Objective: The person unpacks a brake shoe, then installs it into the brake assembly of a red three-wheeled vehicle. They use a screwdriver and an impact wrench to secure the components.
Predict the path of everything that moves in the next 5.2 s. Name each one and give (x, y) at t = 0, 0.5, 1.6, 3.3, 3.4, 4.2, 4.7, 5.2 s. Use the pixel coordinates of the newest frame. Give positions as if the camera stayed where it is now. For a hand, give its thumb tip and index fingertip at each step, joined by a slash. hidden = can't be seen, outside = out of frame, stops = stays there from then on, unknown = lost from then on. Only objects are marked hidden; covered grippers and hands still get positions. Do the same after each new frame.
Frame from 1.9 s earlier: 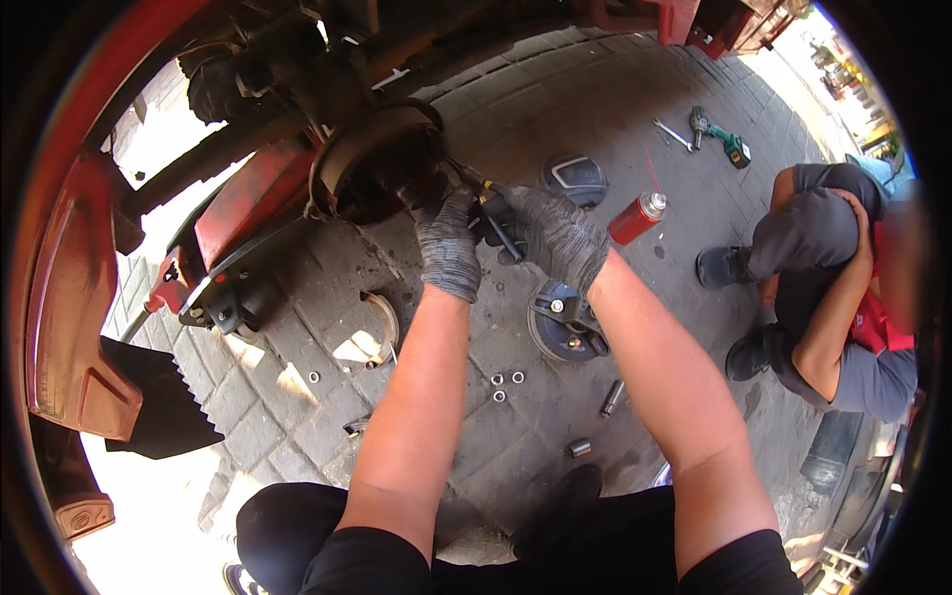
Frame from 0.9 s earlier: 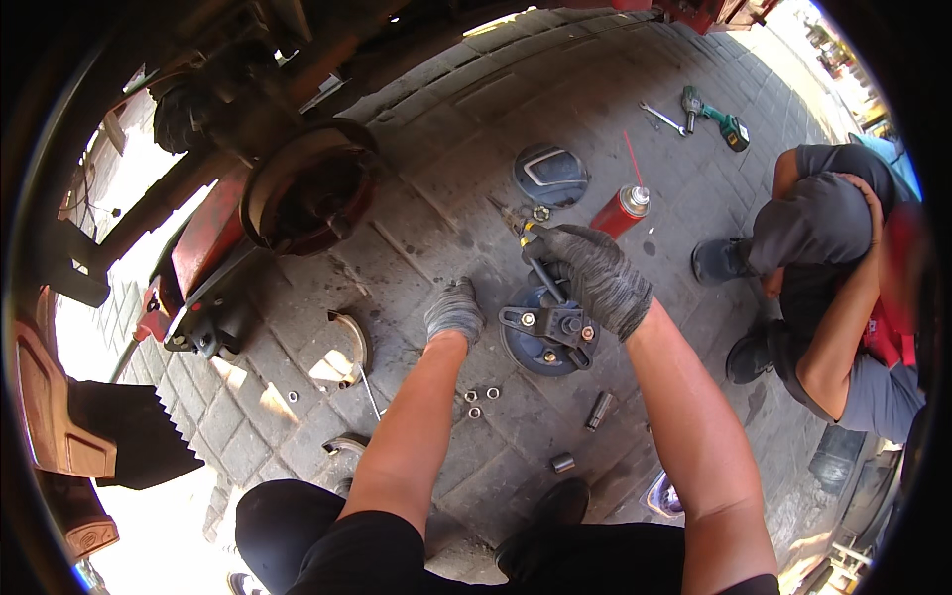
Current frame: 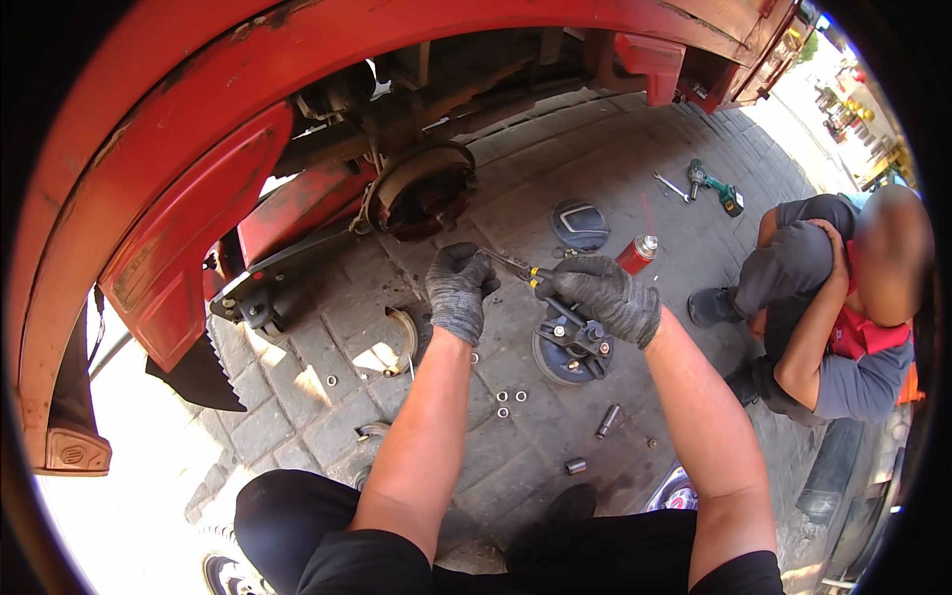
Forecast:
black and yellow pliers: (535, 277) (542, 277) (534, 268) (500, 207) (503, 211) (547, 281) (532, 423) (532, 423)
left hand: (484, 258)/(472, 247) (489, 255)/(481, 245) (491, 248)/(486, 231) (501, 200)/(491, 184) (502, 201)/(493, 186) (492, 267)/(494, 268) (501, 321)/(499, 321) (551, 338)/(551, 326)
right hand: (557, 283)/(543, 296) (559, 287)/(551, 295) (544, 270)/(540, 282) (504, 219)/(504, 230) (507, 220)/(504, 231) (555, 297)/(557, 303) (602, 332)/(606, 327) (598, 355)/(603, 346)

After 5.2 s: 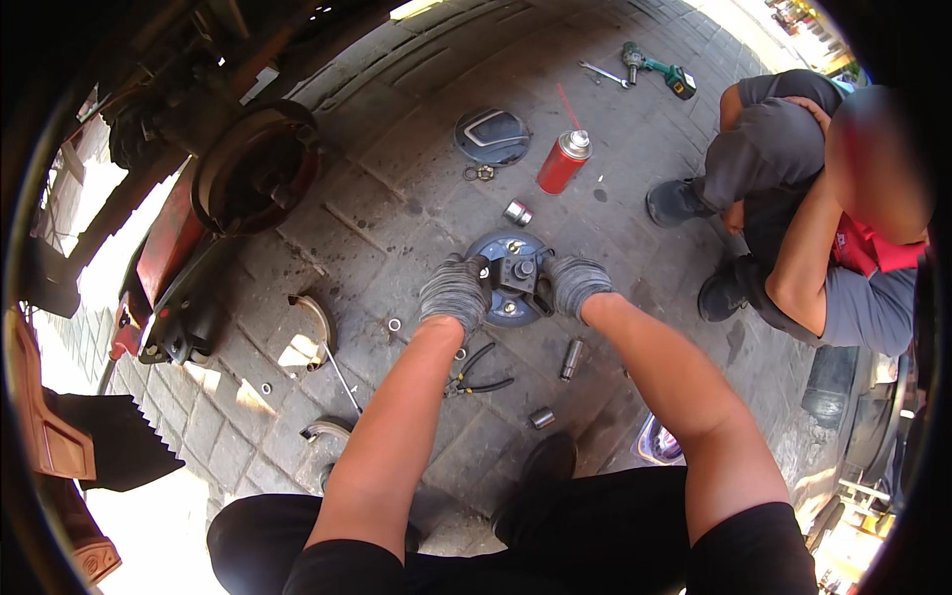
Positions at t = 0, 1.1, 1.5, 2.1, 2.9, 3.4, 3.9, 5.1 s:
metal hub puller: (515, 274) (526, 271) (503, 295) (488, 302) (484, 300) (492, 292) (482, 311) (482, 311)
left hand: (481, 278)/(479, 264) (523, 279)/(512, 246) (504, 311)/(486, 287) (500, 328)/(481, 289) (502, 318)/(464, 296) (514, 302)/(476, 286) (466, 127)/(427, 95) (365, 75)/(337, 57)
right hand: (544, 284)/(550, 271) (619, 452)/(615, 456) (581, 390)/(583, 382) (545, 314)/(545, 303) (561, 329)/(558, 321) (651, 243)/(654, 236) (604, 154)/(607, 162) (620, 91)/(625, 96)

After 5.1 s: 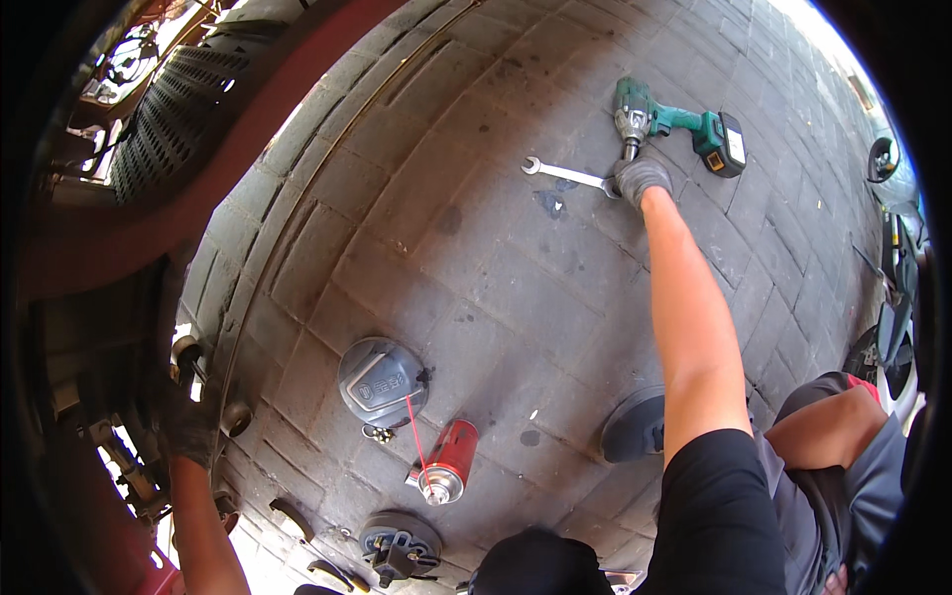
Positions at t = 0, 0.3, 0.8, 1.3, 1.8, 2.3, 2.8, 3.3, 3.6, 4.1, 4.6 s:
green cordless impact wrench: (669, 119) (669, 119) (670, 167) (627, 472) outside outside outside outside outside outside (471, 581)
long chrome socket: (631, 152) (639, 144) (650, 246) (599, 554) outside outside outside outside outside stops
short steel socket: (466, 589) (466, 589) (466, 589) (466, 589) hidden hidden hidden hidden (447, 592) (453, 580) (427, 550)
left hand: (216, 375)/(185, 349) (212, 378)/(176, 352) (215, 365)/(177, 353) (243, 387)/(186, 358) outside/(515, 590) outside outside/(463, 593) (474, 567)/(476, 553) (443, 574)/(452, 565) (447, 557)/(452, 556) (436, 538)/(449, 528)
right hand: (618, 167)/(628, 168) (627, 142)/(634, 152) (628, 228)/(634, 234) (603, 498)/(600, 494) outside outside outside outside outside outside (478, 582)/(470, 558)

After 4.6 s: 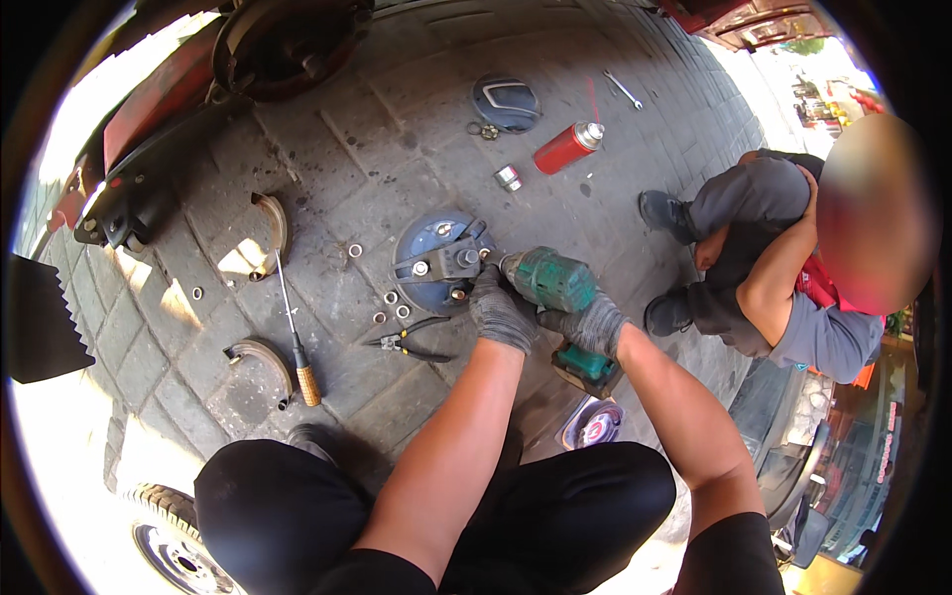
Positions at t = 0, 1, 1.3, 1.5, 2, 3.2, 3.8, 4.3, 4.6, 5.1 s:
green cordless impact wrench: (556, 287) (553, 291) (549, 332) (516, 307) (451, 273) (463, 268) (494, 339) (526, 385) (528, 369) (559, 377)
metal hub puller: (457, 259) (457, 259) (457, 259) (457, 259) (457, 259) (457, 259) (457, 259) (457, 259) (474, 228) (443, 392)
short steel socket: (492, 262) (475, 261) (470, 261) (465, 261) hidden hidden hidden (456, 351) stops
left hand: (492, 262)/(514, 246) (495, 268)/(521, 257) (487, 308)/(513, 293) (442, 281)/(471, 262) (412, 252)/(444, 247) (417, 247)/(447, 248) (442, 304)/(464, 297) (448, 274)/(412, 230) (463, 254)/(442, 212) (442, 410)/(433, 377)
right hand: (539, 321)/(530, 288) (542, 329)/(532, 302) (546, 361)/(537, 336) (512, 337)/(501, 314) (471, 312)/(469, 290) (466, 309)/(471, 295) (500, 372)/(483, 340) (518, 414)/(507, 399) (522, 397)/(523, 379) (499, 332)/(497, 319)

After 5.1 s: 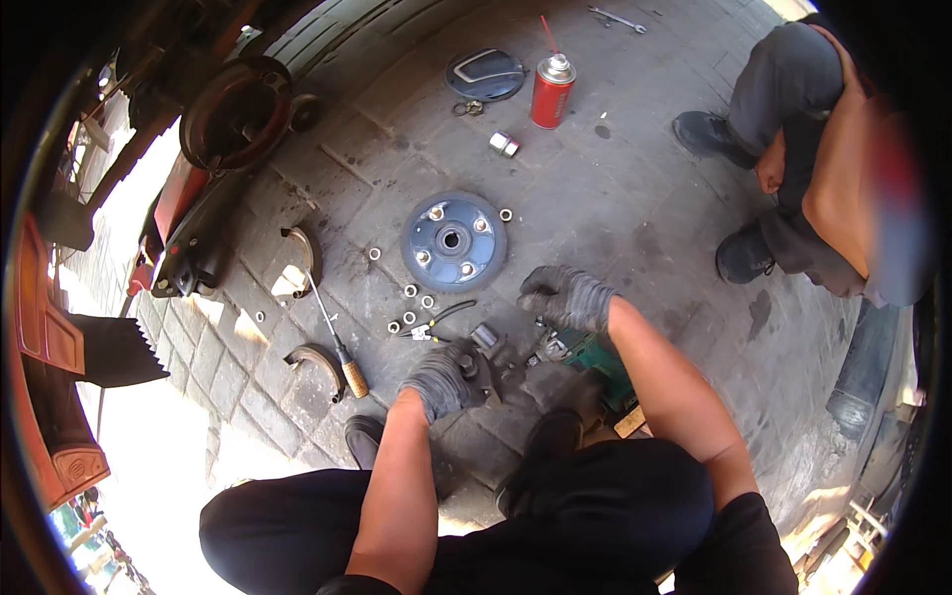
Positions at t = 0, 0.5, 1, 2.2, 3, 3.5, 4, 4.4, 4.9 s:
round brake drum with studs: (454, 241) (454, 241) (465, 249) (249, 129) (249, 129) (244, 128) (246, 121) stops
metal hub puller: (479, 375) (464, 402) stops
left hand: (478, 393)/(470, 361) (433, 240)/(402, 239) (452, 261)/(415, 246) (249, 153)/(215, 154) (249, 164)/(209, 159) (234, 151)/(204, 143) (207, 135)/(204, 110) (212, 127)/(204, 108) (235, 142)/(190, 118)
right hand: (526, 306)/(530, 293) (508, 299)/(514, 288) (514, 293)/(528, 273) (298, 77)/(288, 93) (285, 108)/(294, 99) (264, 112)/(289, 89) (226, 152)/(305, 90) (232, 155)/(321, 99) (226, 148)/(306, 95)

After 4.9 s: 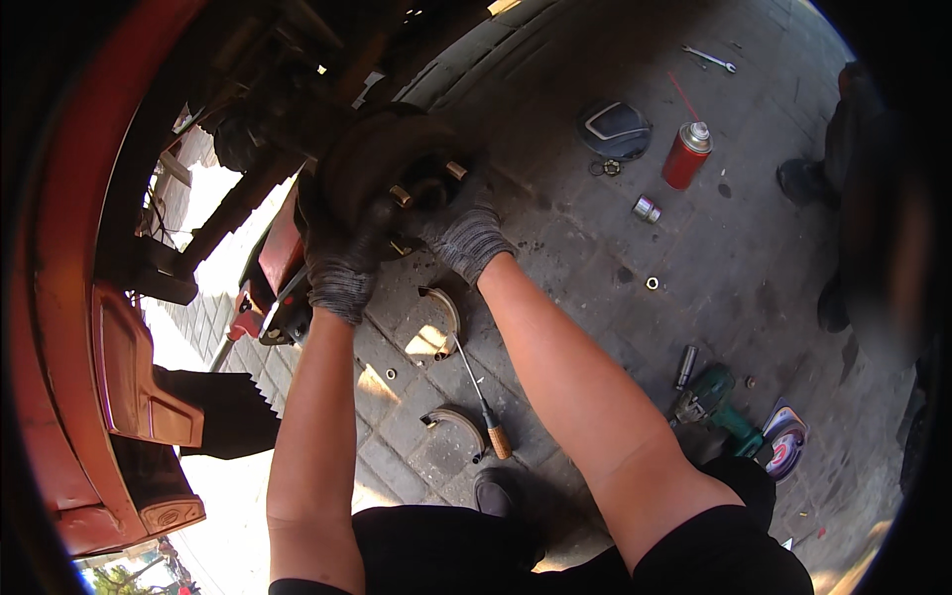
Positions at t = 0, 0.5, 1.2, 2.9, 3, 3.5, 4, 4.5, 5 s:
left hand: (387, 202)/(317, 166) (391, 180)/(331, 148) (388, 190)/(311, 169) (426, 218)/(407, 207) (428, 220)/(407, 208) (423, 226)/(402, 207) (322, 247)/(333, 230) (370, 218)/(367, 208) (370, 241)/(354, 233)
right hand: (378, 209)/(452, 151) (388, 213)/(450, 155) (421, 188)/(435, 144) (435, 158)/(441, 160) (435, 157)/(441, 158) (436, 166)/(447, 165) (426, 182)/(449, 144) (459, 207)/(485, 159) (440, 186)/(453, 145)

